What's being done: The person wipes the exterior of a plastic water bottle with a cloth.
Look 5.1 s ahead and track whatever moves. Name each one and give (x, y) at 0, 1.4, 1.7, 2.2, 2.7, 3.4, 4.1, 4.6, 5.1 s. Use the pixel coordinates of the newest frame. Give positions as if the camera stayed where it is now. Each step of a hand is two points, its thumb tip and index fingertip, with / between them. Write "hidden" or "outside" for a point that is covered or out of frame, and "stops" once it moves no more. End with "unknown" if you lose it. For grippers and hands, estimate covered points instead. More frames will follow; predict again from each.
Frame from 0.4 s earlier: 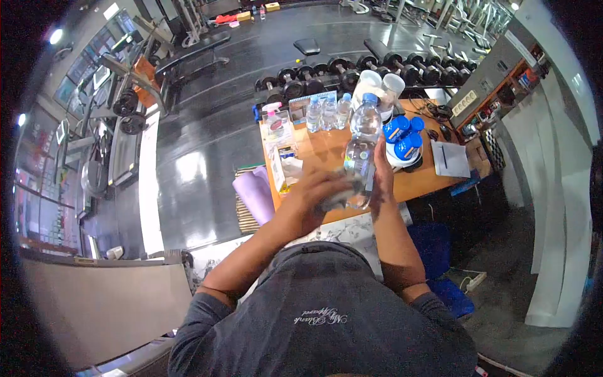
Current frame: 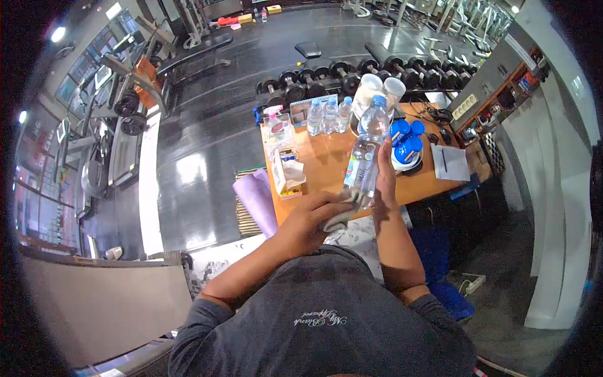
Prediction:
large clear water bottle with blue cap: (367, 154) (354, 166) (354, 164) (357, 157) (358, 154) (342, 170) (349, 162) (355, 159) (362, 159)
gray cloth: (341, 212) (350, 157) (342, 179) (332, 195) (323, 211) (340, 132) (337, 174) (341, 197) (338, 230)
left hand: (336, 228)/(349, 206) (336, 180)/(358, 159) (335, 196)/(350, 178) (332, 208)/(346, 185) (321, 227)/(331, 203) (326, 147)/(346, 126) (327, 186)/(348, 163) (334, 215)/(353, 196) (326, 248)/(350, 231)
right hand: (385, 145)/(373, 132) (384, 155)/(358, 142) (383, 155)/(360, 141) (377, 148)/(360, 136) (359, 154)/(364, 135) (353, 175)/(347, 147) (382, 156)/(355, 141) (390, 153)/(357, 141) (373, 159)/(354, 154)

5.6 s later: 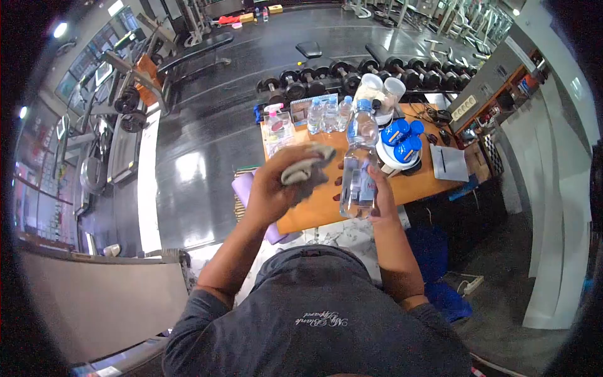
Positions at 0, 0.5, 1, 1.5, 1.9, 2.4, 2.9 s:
large clear water bottle with blue cap: (361, 161) (349, 162) (359, 157) (360, 149) (360, 147) (354, 159) (377, 155)
gray cloth: (306, 171) (346, 148) (342, 184) (341, 215) (329, 206) (356, 136) (352, 204)
left hand: (309, 186)/(315, 156) (336, 162)/(353, 145) (330, 195)/(351, 179) (323, 231)/(352, 215) (323, 220)/(338, 198) (339, 157)/(365, 133) (342, 234)/(366, 217)
right hand: (367, 170)/(354, 156) (384, 164)/(360, 145) (393, 154)/(366, 139) (388, 152)/(374, 134) (356, 165)/(356, 146) (387, 168)/(356, 147) (388, 167)/(379, 151)

